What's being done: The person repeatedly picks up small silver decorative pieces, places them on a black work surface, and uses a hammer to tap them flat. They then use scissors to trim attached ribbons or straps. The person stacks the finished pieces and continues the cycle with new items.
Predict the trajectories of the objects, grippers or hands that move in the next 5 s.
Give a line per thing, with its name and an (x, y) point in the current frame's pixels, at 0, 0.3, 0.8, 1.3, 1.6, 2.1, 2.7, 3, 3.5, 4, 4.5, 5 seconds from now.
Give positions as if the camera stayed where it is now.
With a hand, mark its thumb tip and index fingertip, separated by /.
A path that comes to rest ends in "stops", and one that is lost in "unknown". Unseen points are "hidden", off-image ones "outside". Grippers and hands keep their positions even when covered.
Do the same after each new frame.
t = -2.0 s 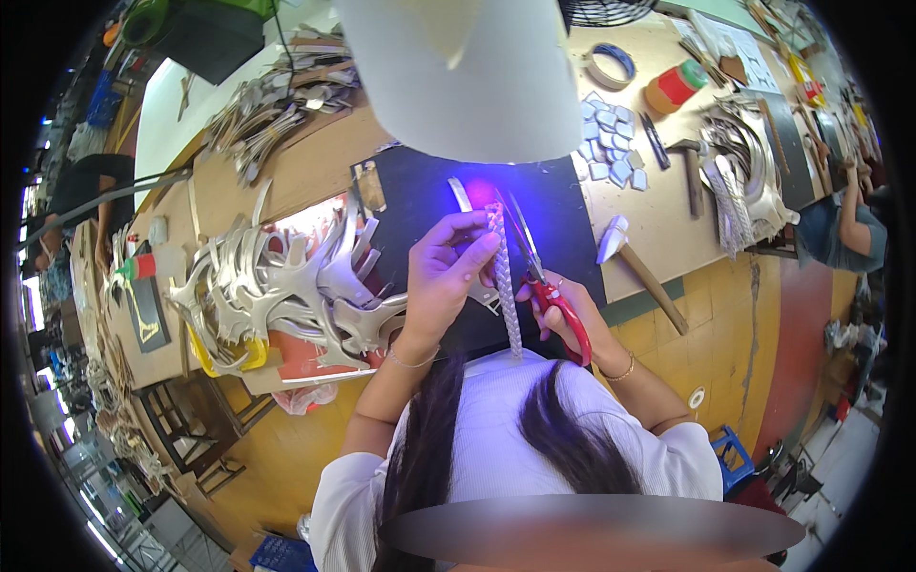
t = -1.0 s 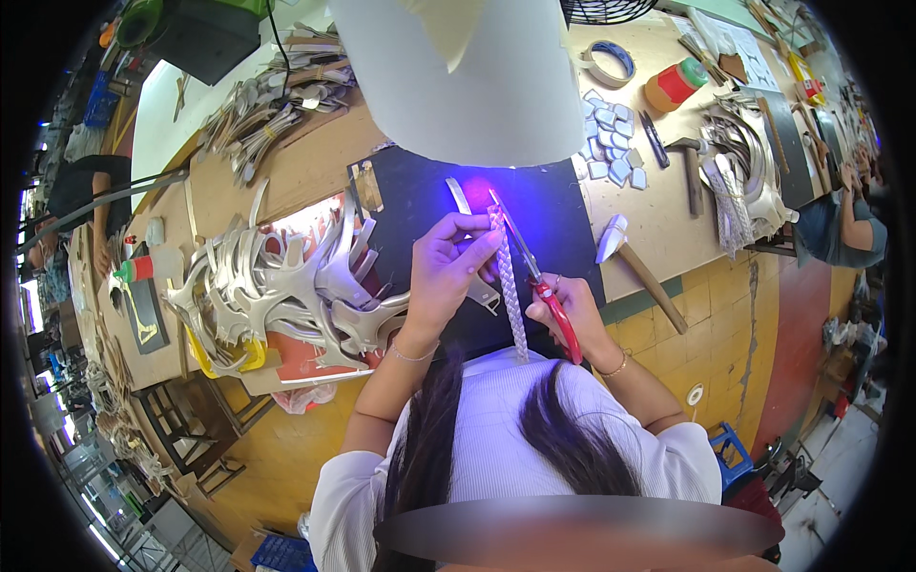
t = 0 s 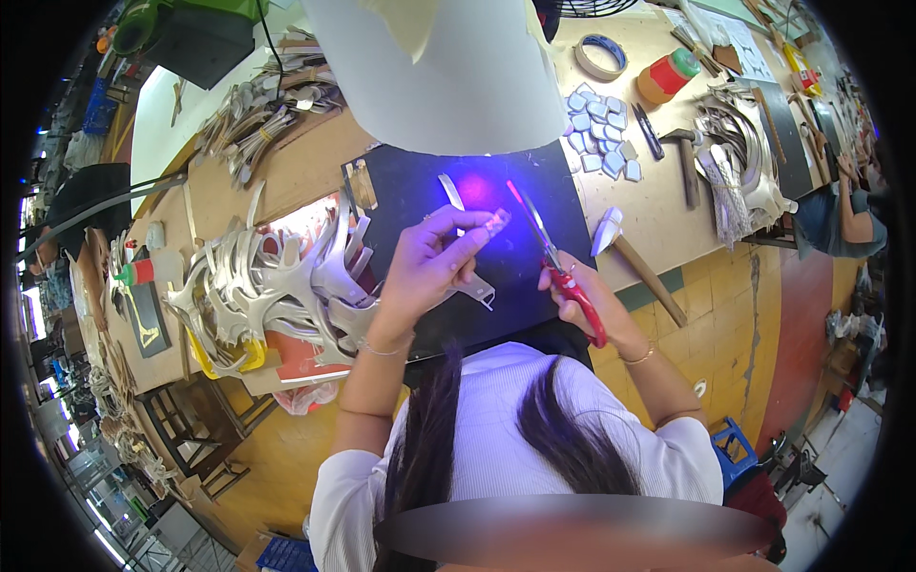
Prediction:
red-handled scissors: (558, 269) (569, 298) (569, 306) (657, 234) (672, 229) (671, 219) stops
braided silver strap: (495, 225) (500, 259) (494, 271) (474, 230) (495, 262) (500, 257) (492, 246) (493, 252) (492, 259) (498, 268) stops
left hand: (484, 235)/(491, 222) (487, 265)/(484, 257) (487, 268)/(482, 267) (465, 235)/(465, 229) (466, 213)/(463, 209) (471, 214)/(464, 202) (469, 230)/(470, 210) (470, 228)/(474, 201) (485, 225)/(475, 198) (492, 223)/(475, 202) stops
right hand: (556, 313)/(550, 288) (575, 347)/(570, 317) (562, 352)/(590, 319) (630, 249)/(658, 247) (669, 246)/(686, 241) (486, 235)/(488, 219) (484, 222)/(487, 190) (486, 224)/(487, 191) (514, 191)/(509, 175) (559, 122)/(560, 111) (509, 157)/(499, 153) unknown

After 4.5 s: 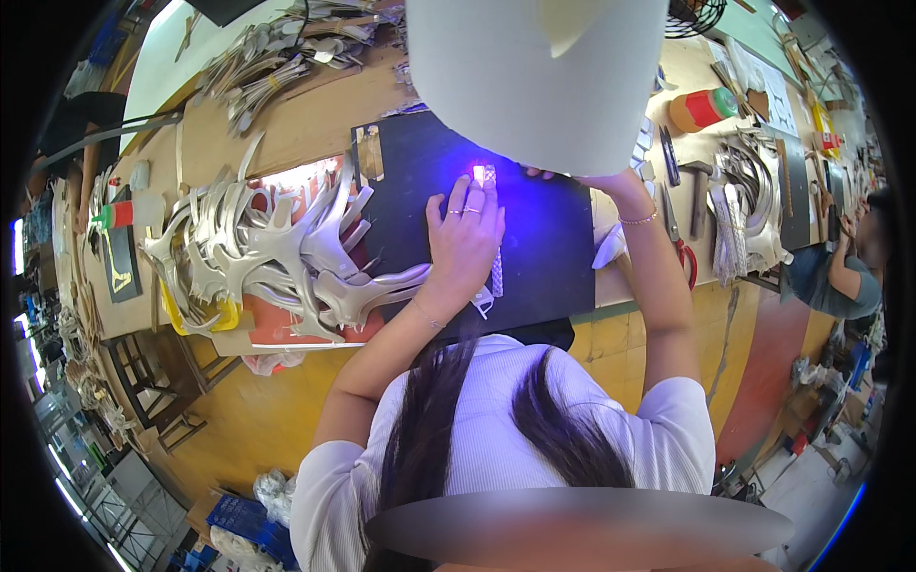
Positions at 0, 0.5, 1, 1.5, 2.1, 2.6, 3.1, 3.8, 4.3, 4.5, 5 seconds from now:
braided silver strap: (497, 265) (499, 267) (498, 270) (498, 272) (498, 274) (497, 272) (539, 213) (432, 285) (428, 276) (426, 266) (426, 265)
silver sandal upper: (481, 297) (473, 298) (477, 296) (478, 294) (480, 292) (482, 290) (452, 255) (428, 220) (423, 217) stops
small silver patch: hidden hidden hidden hidden hidden hidden (549, 198) (534, 221) (531, 235) (546, 248) (534, 235)
left hand: (498, 211)/(487, 186) (500, 213)/(490, 186) (499, 212)/(489, 201) (499, 218)/(489, 189) (499, 218)/(485, 186) (499, 220)/(488, 191) (526, 248)/(535, 220) (505, 252)/(510, 231) (511, 246)/(516, 232) stops

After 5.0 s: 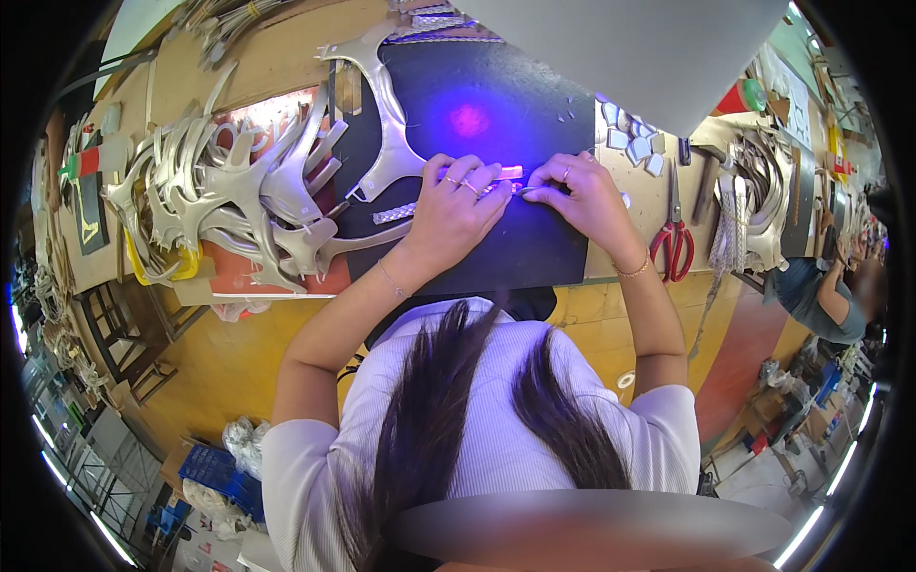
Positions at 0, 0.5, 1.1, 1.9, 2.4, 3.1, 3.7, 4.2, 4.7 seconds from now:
right hand: (531, 195)/(539, 186) (527, 192)/(539, 186) (525, 193)/(539, 182) (520, 189)/(532, 177) (519, 191)/(534, 179) (520, 185)/(538, 168) (524, 192)/(523, 170) (528, 195)/(521, 173) (577, 178)/(556, 147)

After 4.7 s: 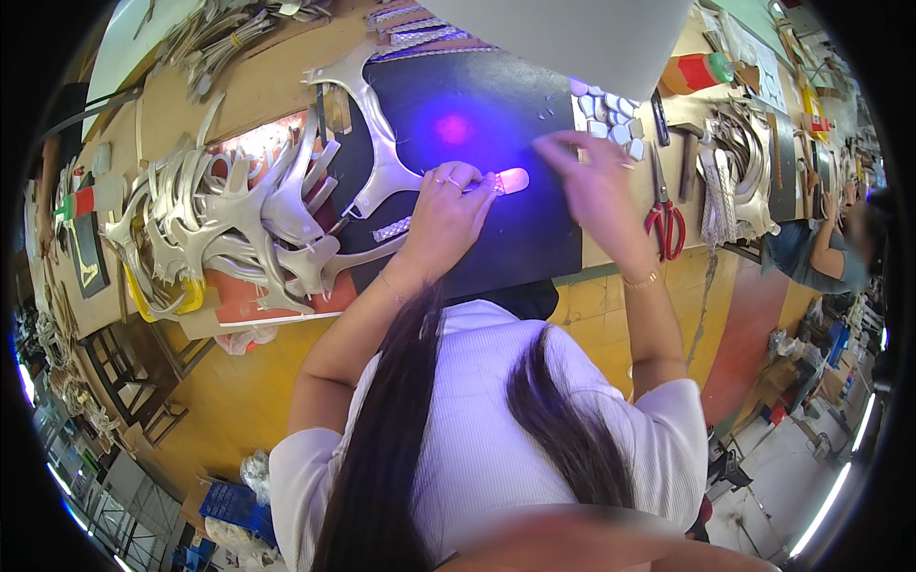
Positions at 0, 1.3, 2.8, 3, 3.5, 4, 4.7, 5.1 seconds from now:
braided silver strap: (398, 229) (397, 227) (397, 225) (388, 228) (438, 205) (498, 245) (457, 168) (464, 165)
silver sandal upper: (388, 174) (389, 174) (387, 175) (387, 174) (391, 176) (392, 205) (403, 189) (409, 179)
small silver patch: (514, 180) (515, 181) (514, 177) (514, 179) (514, 179) (610, 245) (522, 223) (523, 222)
white-headed hammer with wooden handle: hidden (574, 216) (545, 217) (572, 202) (596, 208) (620, 204) (571, 255) (585, 252)
left hand: (491, 199)/(494, 183) (493, 202)/(491, 190) (490, 199)/(490, 184) (476, 212)/(484, 189) (361, 170)/(411, 149) (363, 224)/(379, 189) (390, 205)/(400, 186) (393, 196)/(400, 174)
right hand: (563, 171)/(539, 144) (534, 188)/(535, 153) (535, 216)/(539, 177) (561, 204)/(563, 180) (592, 213)/(593, 197) (620, 207)/(619, 193) (546, 233)/(545, 189) (550, 232)/(553, 192)

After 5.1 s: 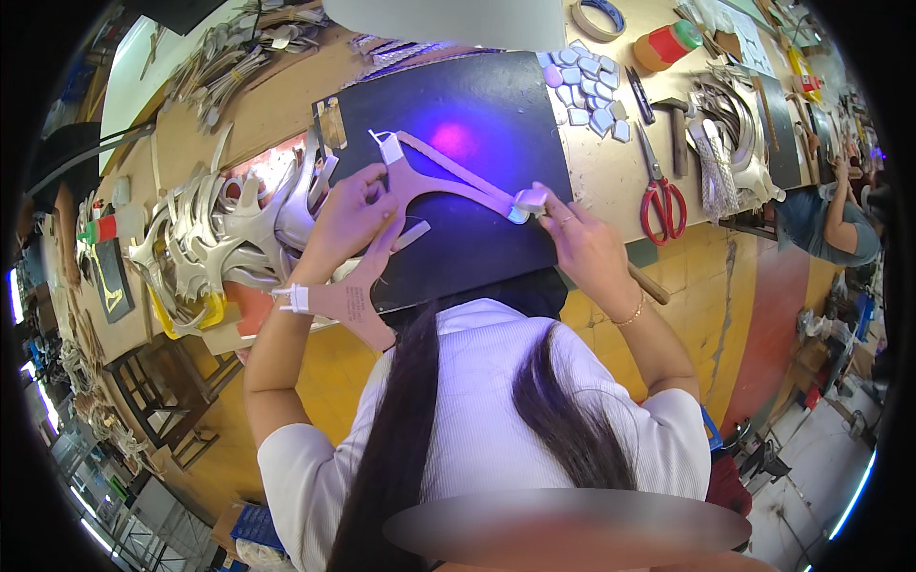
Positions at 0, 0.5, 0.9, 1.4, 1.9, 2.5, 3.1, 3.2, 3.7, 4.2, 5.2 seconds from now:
braided silver strap: (455, 167) (452, 163) (454, 163) (455, 163) (453, 164) (414, 206) (696, 270) (716, 282) (784, 285) (745, 303) (747, 226)
silver sandal upper: (405, 186) (404, 182) (405, 180) (406, 180) (404, 180) (334, 206) (608, 254) (641, 253) (798, 226) (756, 237) (746, 181)
small silver patch: (518, 214) (517, 210) (516, 211) (516, 212) (517, 213) (458, 244) (738, 212) (757, 216) (810, 261) (765, 279) (764, 218)
white-headed hammer with wooden handle: (587, 240) (565, 215) (582, 237) (569, 247) (570, 239) (539, 149) (529, 151) stops
left hand: (391, 202)/(397, 182) (392, 198)/(398, 176) (390, 197)/(396, 173) (395, 198)/(400, 176) (391, 195)/(401, 173) (309, 214)/(325, 186) (613, 238)/(619, 226) (653, 244)/(655, 236) (739, 160)/(734, 151) (740, 140)/(735, 132) (728, 128)/(734, 115)
right hand: (543, 220)/(539, 179) (550, 213)/(548, 181) (541, 221)/(533, 182) (529, 236)/(520, 191) (536, 216)/(535, 179) (468, 161)/(452, 121) (634, 272)/(631, 241) (667, 275)/(663, 257) (778, 269)/(775, 253) (741, 290)/(738, 275) (750, 188)/(737, 183)

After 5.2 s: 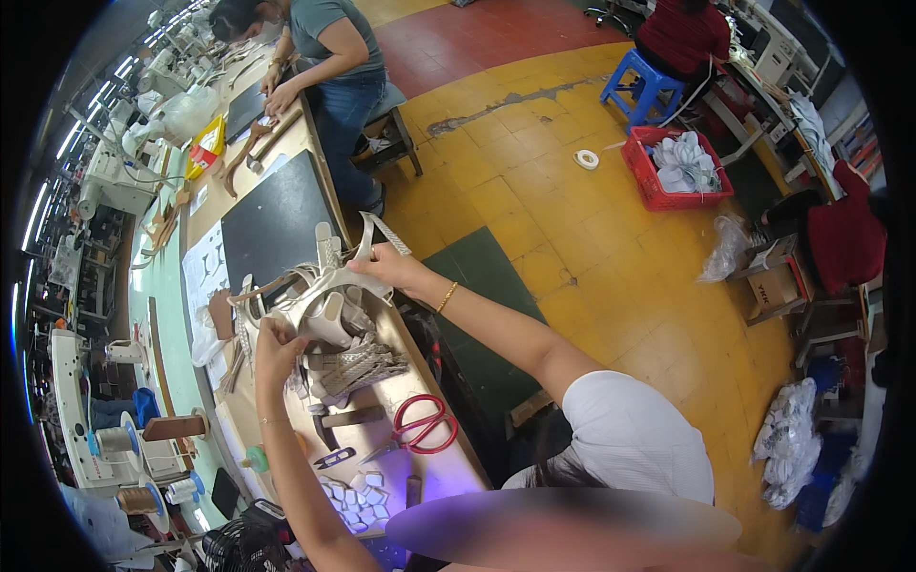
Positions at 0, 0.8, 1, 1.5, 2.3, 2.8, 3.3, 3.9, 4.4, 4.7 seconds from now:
braided silver strap: (389, 236) (382, 259) (383, 272) (368, 285) hidden hidden hidden hidden hidden hidden
silver sandal upper: (341, 280) (333, 301) (331, 308) (320, 318) (325, 307) hidden hidden hidden hidden hidden
small silver patch: (368, 216) (370, 224) (379, 235) (374, 239) hidden hidden hidden hidden hidden hidden
white-headed hammer with wooden handle: (414, 490) (414, 490) (414, 490) (414, 490) (414, 490) (409, 508) (410, 521) outside outside outside
left hand: (303, 335)/(285, 333) (285, 332)/(277, 340) (287, 335)/(279, 334) (285, 327)/(279, 336) (376, 387)/(349, 379) outside outside outside outside outside
right hand: (345, 267)/(351, 268) (340, 285)/(361, 289) (345, 299)/(374, 300) (330, 312)/(357, 313) (360, 305)/(390, 306) (420, 492)/(415, 483) (426, 509)/(402, 509) (431, 552)/(411, 553) outside outside

